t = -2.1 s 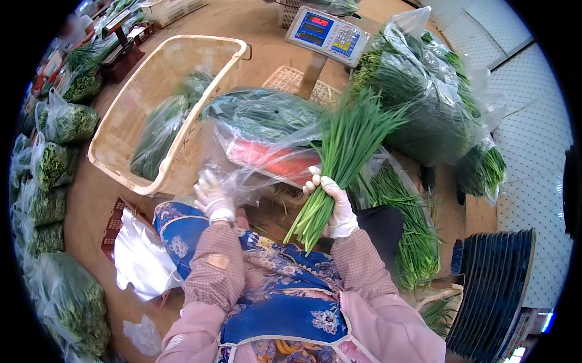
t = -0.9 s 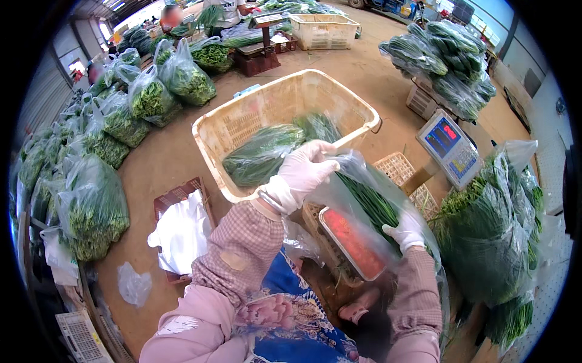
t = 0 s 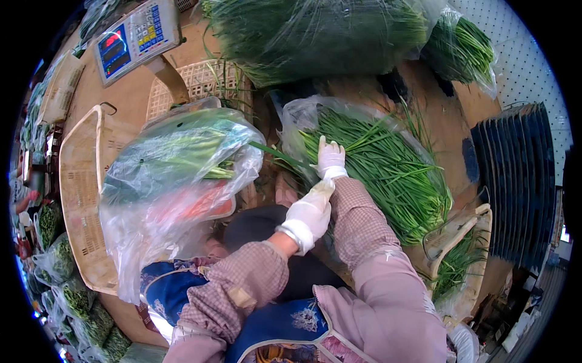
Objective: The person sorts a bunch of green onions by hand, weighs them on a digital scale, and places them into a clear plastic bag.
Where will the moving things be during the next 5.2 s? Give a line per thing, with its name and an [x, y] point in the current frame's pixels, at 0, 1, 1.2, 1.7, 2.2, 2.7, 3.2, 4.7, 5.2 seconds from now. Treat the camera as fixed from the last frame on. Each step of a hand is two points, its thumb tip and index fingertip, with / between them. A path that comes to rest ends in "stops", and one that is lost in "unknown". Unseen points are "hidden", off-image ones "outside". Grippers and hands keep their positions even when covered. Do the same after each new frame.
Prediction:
bunch of green onions: [341, 159] [341, 159] [327, 168] [371, 171] [445, 343] [164, 231] [188, 216] [178, 246] [179, 233]
left hand: [324, 201]/[330, 184] [295, 184]/[293, 176] [298, 178]/[298, 158] [290, 169]/[280, 150] [308, 196]/[358, 250] [213, 246]/[224, 240] [247, 251]/[224, 236] [234, 268]/[241, 253] [226, 256]/[238, 247]
right hand: [311, 167]/[323, 135] [341, 148]/[342, 144] [323, 148]/[323, 135] [368, 160]/[369, 147] [435, 165]/[430, 133] [227, 248]/[205, 238] [211, 242]/[211, 227] [222, 239]/[237, 243] [228, 234]/[235, 227]

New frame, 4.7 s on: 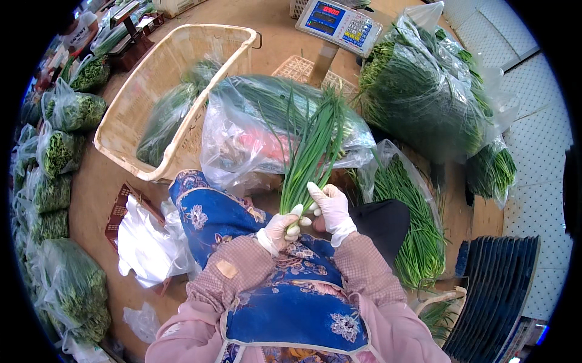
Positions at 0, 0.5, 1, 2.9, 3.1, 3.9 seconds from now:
clear plastic packing bag: [273, 125] [273, 125] [273, 125] [274, 122] [280, 116] [285, 105]
bunch of green onions: [311, 154] [313, 150] [319, 157] [334, 102] [201, 164] hidden
left hand: [296, 215]/[305, 209] [294, 202]/[305, 203] [298, 207]/[305, 205] [256, 177]/[238, 150] [205, 147]/[220, 143] [287, 151]/[280, 137]
right hand: [311, 184]/[315, 197] [314, 186]/[313, 188] [317, 190]/[309, 186] [309, 158]/[311, 143] [261, 175]/[252, 143] [296, 144]/[297, 139]

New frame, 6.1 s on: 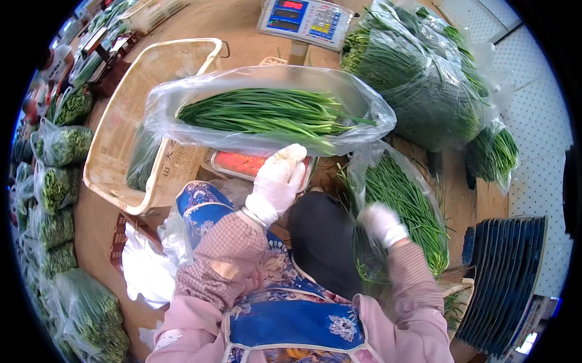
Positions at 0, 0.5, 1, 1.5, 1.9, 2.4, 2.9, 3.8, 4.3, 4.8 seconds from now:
clear plastic packing bag: [270, 111] [258, 115] [293, 125] [298, 123] stops
open plastic sack of green onions: [400, 204] [400, 204] [400, 204] [400, 204] [400, 204] [431, 202] [423, 199] [418, 201] [406, 201] [406, 201]
left hand: [300, 165]/[305, 151] [314, 116]/[315, 98] [315, 118]/[317, 101] [304, 138]/[311, 132] [378, 240]/[377, 241] [371, 214]/[371, 218] [372, 193]/[370, 192] [382, 208]/[380, 209] [383, 210]/[383, 212] [384, 211]/[383, 214]
right hand: [376, 212]/[375, 214] [330, 115]/[335, 112] [420, 183]/[409, 183] [377, 266]/[385, 257] [360, 259]/[365, 254] [362, 203]/[362, 208] [357, 168]/[358, 167] [431, 212]/[435, 204] [453, 204]/[452, 203] [428, 201]/[430, 202]

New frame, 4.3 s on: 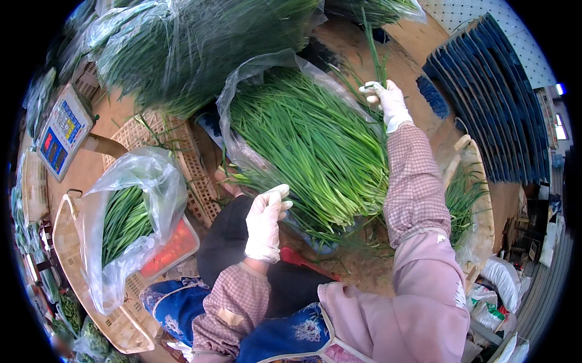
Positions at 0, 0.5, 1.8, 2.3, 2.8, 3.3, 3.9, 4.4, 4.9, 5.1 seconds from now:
small handful of green onion leaves: hidden hidden [315, 154] [346, 160] [349, 156] [362, 162] hidden hidden hidden hidden
left hand: [277, 193]/[282, 189] [279, 193]/[285, 190] [298, 185]/[307, 203] [328, 195]/[322, 199] [311, 200]/[313, 199] [347, 213]/[339, 203] [337, 239]/[330, 242] [342, 242]/[333, 248] [347, 246]/[336, 247] [339, 245]/[329, 245]
right hand: [372, 85]/[371, 84] [341, 106]/[347, 104] [345, 190]/[350, 171] [359, 199]/[344, 197] [360, 197]/[344, 195] [378, 208]/[375, 204] [399, 219]/[404, 204] [426, 174]/[425, 170] [351, 194]/[346, 181] [324, 184]/[318, 166]

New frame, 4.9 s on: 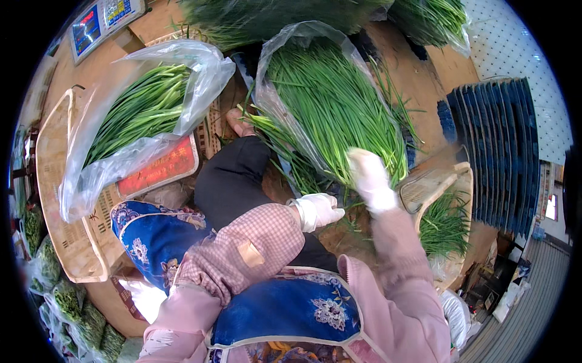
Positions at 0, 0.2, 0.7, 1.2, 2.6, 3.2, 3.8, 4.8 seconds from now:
left hand: [343, 213]/[330, 213] [336, 209]/[323, 208] [338, 204]/[325, 204] [338, 203]/[325, 203] [339, 198]/[327, 200] [332, 167]/[327, 170] [336, 161]/[329, 163] [305, 150]/[313, 159]
right hand: [358, 166]/[357, 153] [332, 152]/[332, 134] [346, 142]/[350, 129] [366, 130]/[374, 118] [425, 191]/[436, 177] [346, 168]/[351, 161] [356, 160]/[362, 153] [390, 131]/[391, 129]

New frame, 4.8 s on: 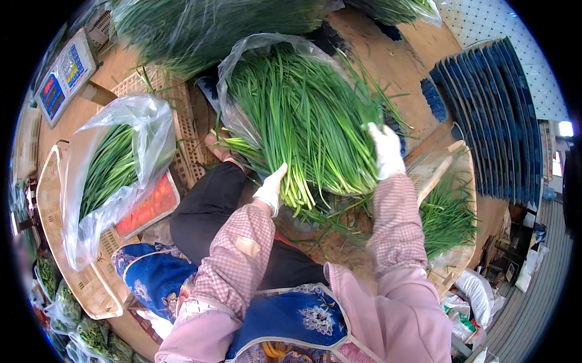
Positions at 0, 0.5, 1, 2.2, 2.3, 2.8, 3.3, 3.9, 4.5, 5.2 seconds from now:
bunch of green onions: [286, 145] [281, 146] [277, 141] [258, 138] [259, 138] [264, 123] [272, 110] [274, 130] [278, 129] [295, 131]
left hand: [283, 163]/[294, 169] [276, 160]/[291, 165] [277, 159]/[285, 165] [240, 150]/[259, 155] [250, 151]/[265, 157] [262, 156]/[284, 147] [252, 182]/[278, 174] [269, 166]/[290, 163] [292, 190]/[299, 170] [298, 229]/[308, 206]
right hand: [368, 125]/[370, 122] [320, 131]/[330, 134] [308, 142]/[310, 143] [287, 170]/[278, 175] [284, 170]/[280, 173] [443, 195]/[461, 185] [286, 166]/[271, 142] [296, 155]/[284, 152] [450, 169]/[436, 147] [363, 117]/[366, 97]

